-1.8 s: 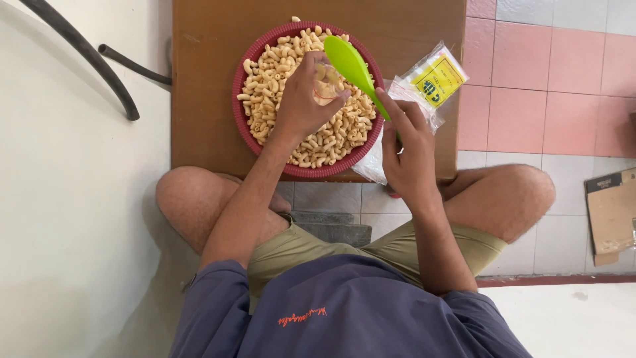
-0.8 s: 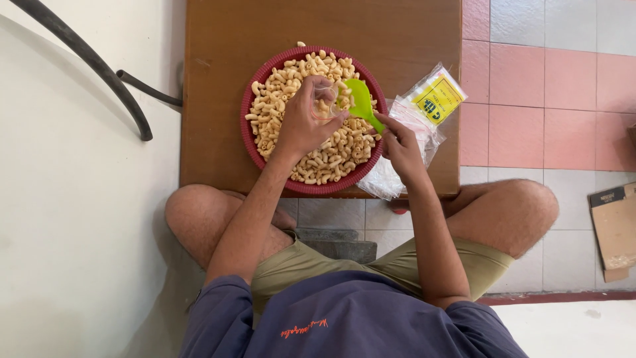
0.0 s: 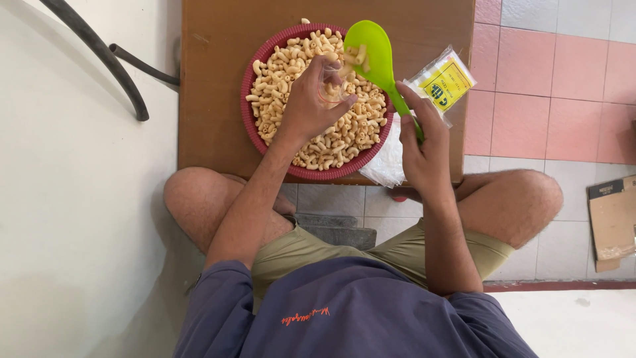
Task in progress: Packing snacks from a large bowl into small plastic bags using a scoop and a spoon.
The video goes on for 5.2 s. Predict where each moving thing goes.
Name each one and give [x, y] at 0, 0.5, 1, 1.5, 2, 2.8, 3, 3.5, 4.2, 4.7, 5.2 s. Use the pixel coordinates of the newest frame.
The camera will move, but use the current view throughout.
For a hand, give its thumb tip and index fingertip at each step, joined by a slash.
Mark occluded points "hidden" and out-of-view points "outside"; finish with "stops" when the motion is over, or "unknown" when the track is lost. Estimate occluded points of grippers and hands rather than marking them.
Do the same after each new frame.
green plastic spoon: [380, 68] [368, 74] [387, 75] [371, 81] [378, 87] [386, 71] [386, 68] [388, 54] [403, 38] [390, 49] [384, 50]
small clear plastic bag: [333, 87] [335, 85] [332, 82] [343, 74] [335, 63] [339, 63] [338, 65] [342, 65] [345, 67] stops
left hand: [355, 97]/[339, 69] [356, 98]/[338, 69] [356, 95]/[340, 71] [377, 90]/[352, 54] [362, 71]/[344, 50] [365, 75]/[339, 43] [365, 76]/[339, 43] [365, 78]/[341, 46] [369, 83]/[345, 50] [368, 77]/[345, 48] [366, 76]/[347, 54]
right hand: [407, 117]/[401, 86] [394, 120]/[389, 90] [403, 108]/[398, 84] [392, 104]/[379, 87] [402, 96]/[387, 88] [413, 90]/[397, 76] [417, 84]/[399, 72] [424, 74]/[405, 60] [444, 76]/[424, 49] [428, 85]/[413, 58] [421, 89]/[408, 61]

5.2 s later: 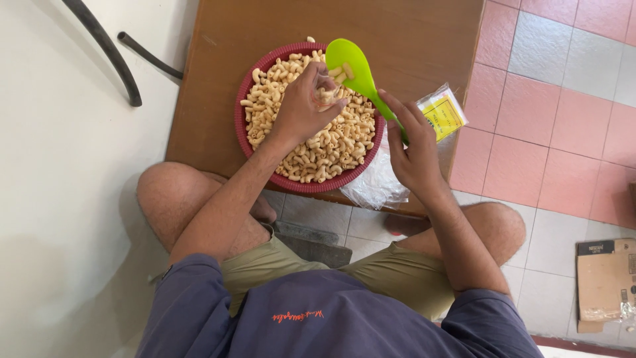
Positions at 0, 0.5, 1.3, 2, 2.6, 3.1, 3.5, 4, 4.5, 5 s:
green plastic spoon: [360, 79] [359, 79] [364, 75] [365, 102] [358, 107] [359, 107] [364, 106] [364, 106] [362, 103] [366, 99]
right hand: [391, 120]/[381, 92] [391, 126]/[381, 93] [396, 122]/[387, 92] [387, 129]/[373, 109] [382, 129]/[368, 110] [383, 129]/[370, 111] [383, 131]/[371, 112] [389, 125]/[376, 112] [390, 123]/[378, 110] [393, 120]/[381, 107]

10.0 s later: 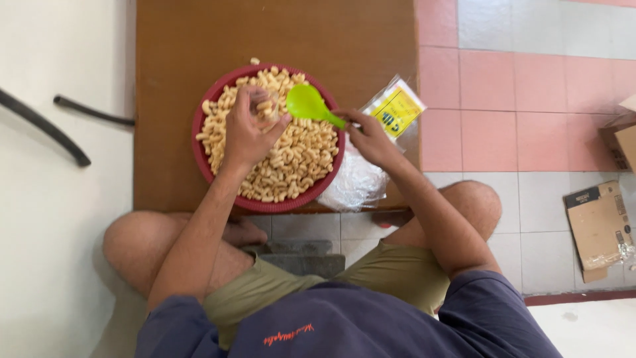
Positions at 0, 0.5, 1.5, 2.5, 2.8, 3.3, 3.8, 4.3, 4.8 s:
green plastic spoon: [314, 106] [321, 101] [313, 114] [312, 114] [314, 114] [320, 97] [291, 103] [284, 116] [300, 118]
small clear plastic bag: [264, 107] [263, 112] [264, 109] [261, 110] [263, 109] [262, 108] [259, 114] [257, 120] [218, 114]
left hand: [293, 118]/[264, 94] [288, 119]/[265, 97] [290, 119]/[264, 87] [287, 119]/[261, 88] [288, 118]/[262, 87] [285, 117]/[263, 89] [280, 127]/[259, 94] [274, 132]/[256, 102] [241, 115]/[222, 96]
right hand: [348, 123]/[332, 110] [351, 123]/[338, 109] [341, 129]/[325, 116] [341, 130]/[325, 117] [344, 128]/[329, 118] [353, 120]/[337, 107] [324, 144]/[315, 117] [315, 159]/[307, 130] [322, 147]/[316, 128]

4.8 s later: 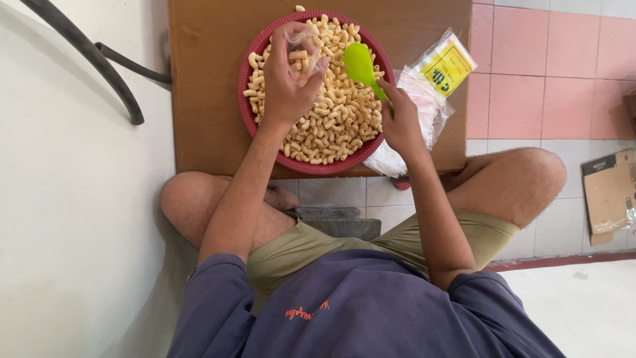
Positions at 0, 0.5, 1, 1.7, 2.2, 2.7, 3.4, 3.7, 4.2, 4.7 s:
green plastic spoon: [364, 71] [358, 77] [378, 58] [369, 44] [378, 42] [360, 81] [366, 77] [370, 81] [365, 81] [361, 79]
small clear plastic bag: [302, 58] [316, 59] [322, 58] [326, 60] [323, 56] [319, 58] stops
left hand: [325, 60]/[310, 36] [338, 70]/[316, 34] [341, 71]/[319, 34] [342, 75]/[321, 36] stops
right hand: [386, 102]/[379, 82] [385, 104]/[372, 89] [407, 93]/[396, 72] [403, 96]/[395, 63] [410, 90]/[402, 60] [381, 107]/[373, 90] [390, 106]/[379, 90] [393, 107]/[387, 89] [390, 106]/[381, 93] [383, 106]/[376, 90]

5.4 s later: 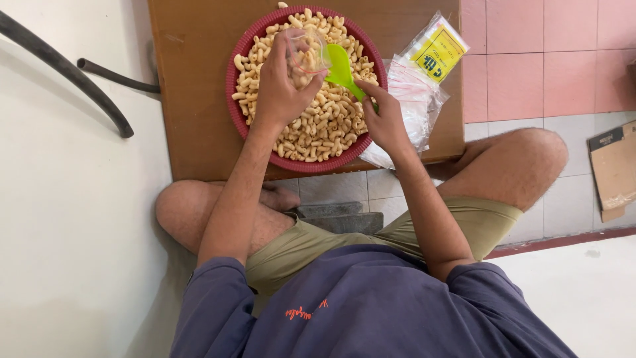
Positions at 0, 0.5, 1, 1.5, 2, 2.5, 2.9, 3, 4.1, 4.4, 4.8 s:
green plastic spoon: [342, 73] [359, 47] [351, 43] [350, 61] [347, 71] [344, 70] [351, 58] [358, 45] [348, 63] [343, 73] [349, 59]
right hand: [366, 97]/[356, 81] [390, 83]/[376, 65] [390, 86]/[376, 55] [377, 88]/[367, 69] [377, 94]/[362, 80] [376, 91]/[361, 77] [387, 87]/[370, 73] [393, 80]/[379, 62] [379, 85]/[364, 72] [377, 92]/[360, 82] [385, 85]/[369, 72]

